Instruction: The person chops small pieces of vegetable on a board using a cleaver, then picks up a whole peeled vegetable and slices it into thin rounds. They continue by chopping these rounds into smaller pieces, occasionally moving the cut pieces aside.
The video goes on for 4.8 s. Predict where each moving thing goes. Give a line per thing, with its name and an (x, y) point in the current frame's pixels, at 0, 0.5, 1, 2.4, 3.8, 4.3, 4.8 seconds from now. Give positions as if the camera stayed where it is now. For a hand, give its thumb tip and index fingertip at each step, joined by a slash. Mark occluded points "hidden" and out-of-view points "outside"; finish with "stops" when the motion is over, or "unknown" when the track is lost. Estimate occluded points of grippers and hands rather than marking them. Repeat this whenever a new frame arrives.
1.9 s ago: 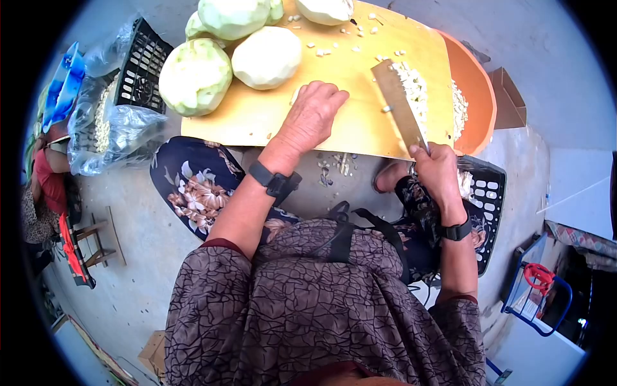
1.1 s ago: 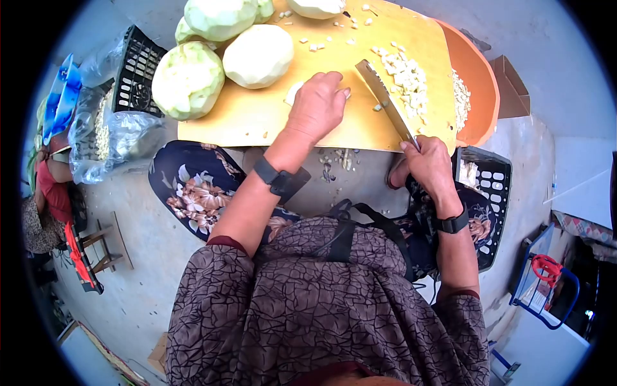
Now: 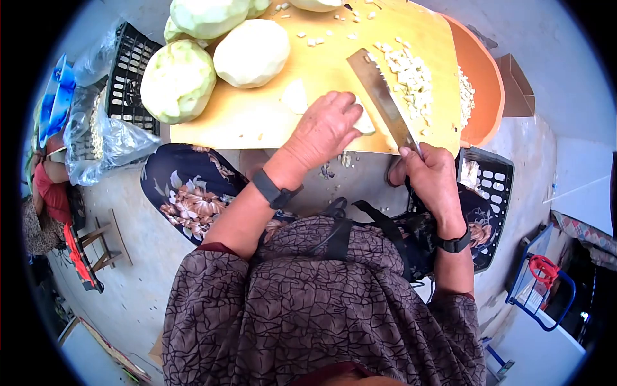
steel cleaver: (384, 100) (376, 118) (368, 130) (360, 121) (356, 120) (345, 96) (400, 127)
left hand: (354, 132)/(359, 110) (363, 136)/(360, 125) (355, 134)/(360, 127) (350, 135)/(361, 129) (342, 133)/(348, 128) (343, 130)/(348, 127) (350, 129)/(373, 116)
right hand: (402, 151)/(407, 164) (398, 169)/(405, 172) (397, 184)/(407, 186) (391, 168)/(396, 168) (387, 167)/(394, 173) (370, 145)/(379, 156) (407, 180)/(413, 193)

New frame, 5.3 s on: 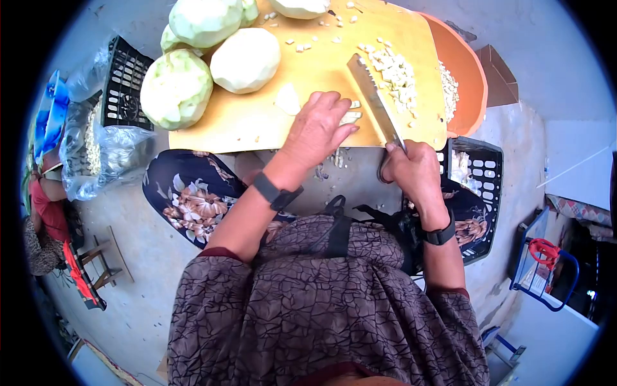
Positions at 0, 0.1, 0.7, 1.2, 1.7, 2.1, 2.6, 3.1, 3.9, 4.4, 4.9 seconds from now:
steel cleaver: (376, 100) (382, 102) (370, 109) (368, 110) (369, 100) (359, 105) (359, 104) (349, 102) (375, 100) (369, 109) (369, 102)
wedge-shaped vegetable slice: (287, 99) (287, 99) (287, 99) (287, 99) (287, 99) (287, 99) (287, 99) (287, 99) (303, 101) (327, 107) (334, 113)
left hand: (347, 124)/(350, 104) (343, 127)/(349, 106) (346, 126)/(351, 108) (343, 123)/(352, 109) (337, 122)/(344, 109) (338, 122)/(344, 110) (335, 122)/(339, 111) (334, 121)/(340, 111) (304, 107)/(309, 93) (321, 121)/(328, 105) (332, 121)/(331, 110)
right hand: (389, 147)/(396, 161) (392, 150)/(398, 164) (385, 158)/(394, 170) (385, 156)/(394, 166) (382, 150)/(390, 162) (376, 152)/(387, 162) (377, 153)/(387, 163) (369, 148)/(379, 159) (388, 143)/(391, 157) (386, 155)/(394, 165) (387, 150)/(394, 162)

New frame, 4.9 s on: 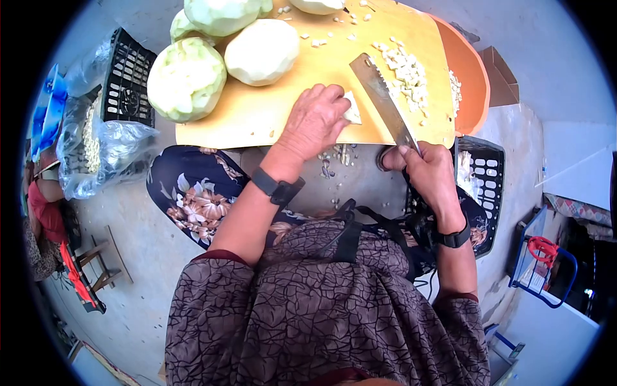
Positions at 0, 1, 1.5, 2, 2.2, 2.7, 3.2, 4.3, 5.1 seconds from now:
steel cleaver: (383, 100) (364, 111) (364, 112) (346, 87) (373, 76) (387, 108) (369, 97) (359, 106) (350, 103)
left hand: (346, 119)/(345, 107) (346, 117)/(349, 114) (343, 117)/(346, 113) (340, 115)/(346, 110) (338, 114)/(346, 103) (347, 118)/(355, 107) (348, 121)/(349, 108) (340, 116)/(343, 113) (334, 117)/(340, 113)
right hand: (401, 149)/(407, 161) (388, 154)/(397, 159) (392, 155)/(401, 162) (373, 131)/(382, 145) (392, 129)/(396, 146) (400, 158)/(406, 168) (385, 144)/(392, 155) (379, 153)/(389, 161) (374, 150)/(384, 158)

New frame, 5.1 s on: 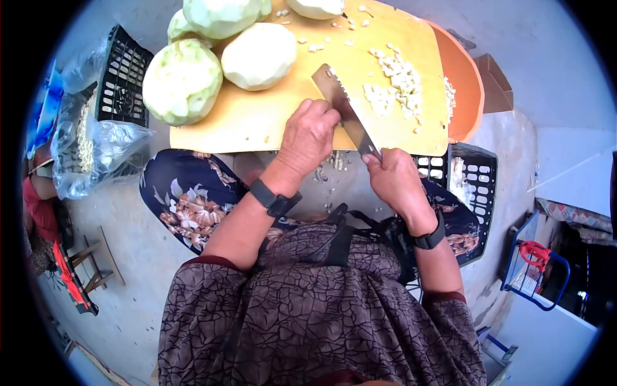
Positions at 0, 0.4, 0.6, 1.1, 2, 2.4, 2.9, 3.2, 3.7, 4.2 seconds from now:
steel cleaver: (345, 110) (355, 103) (346, 126) (360, 108) (443, 78) (458, 90) (444, 112) (451, 107) (429, 103) (416, 108)
pile of diced vegetable: (402, 80) (402, 80) (402, 80) (402, 80) (460, 88) (465, 106) stops
left hand: (329, 124)/(335, 120) (311, 99)/(314, 98) (298, 96)/(304, 95) (311, 101)/(313, 102) (320, 106)/(319, 107) (321, 106)/(320, 107) (319, 106)/(320, 107) (315, 94)/(315, 85) (288, 77)/(293, 54) outside
right hand: (368, 157)/(378, 166) (372, 152)/(379, 166) (370, 168)/(378, 183) (386, 147)/(394, 154) (447, 104)/(449, 116) (461, 116)/(462, 127) (453, 143)/(452, 158) (458, 132)/(456, 147) (440, 137)/(443, 141) (423, 145)/(435, 143)

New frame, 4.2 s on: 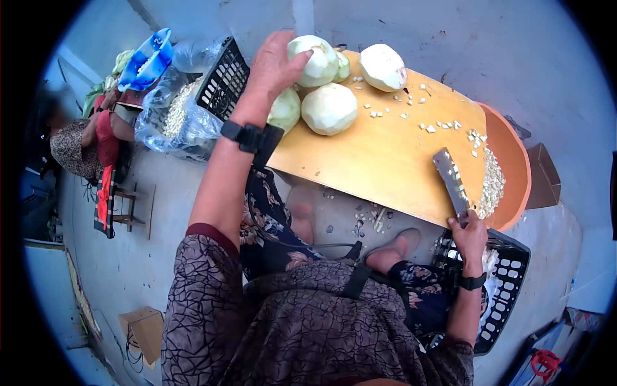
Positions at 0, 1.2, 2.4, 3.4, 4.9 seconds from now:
steel cleaver: (452, 185) (450, 186) (466, 190) (485, 185) (453, 177)
whole peeled pale green vegetable: (311, 61) (328, 49) (396, 154) (395, 153) (417, 169)
left hand: (309, 52)/(292, 31) (339, 30)/(328, 27) (388, 164)/(380, 128) (386, 164)/(379, 127) (415, 194)/(433, 161)
right hand: (451, 220)/(462, 221) (448, 222)/(465, 216) (468, 208)/(462, 215) (479, 206)/(476, 217) (455, 212)/(456, 217)

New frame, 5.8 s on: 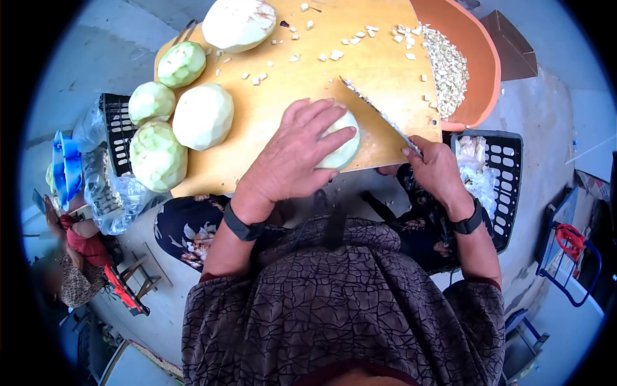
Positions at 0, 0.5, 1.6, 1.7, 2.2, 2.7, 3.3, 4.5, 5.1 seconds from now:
steel cleaver: (381, 115) (369, 119) (353, 152) (344, 148) (367, 122) (371, 109) (362, 120) (351, 116) (341, 101)
whole peeled pale green vegetable: (331, 136) (333, 135) (311, 149) (311, 149) (311, 149) (338, 128) (340, 133) (339, 123) (339, 122)
left hand: (335, 174)/(351, 132) (341, 159)/(345, 118) (293, 136)/(307, 97) (293, 135)/(303, 105) (291, 146)/(290, 118) (344, 161)/(357, 119) (345, 148)/(348, 123) (346, 141)/(349, 121) (343, 134)/(351, 115)
right hand: (407, 149)/(410, 148) (404, 157)/(412, 153) (396, 185)/(407, 187) (389, 180)/(403, 183) (395, 161)/(407, 172) (405, 156)/(411, 165) (406, 171)/(419, 170) (404, 161)/(407, 151) (395, 142)/(396, 145)

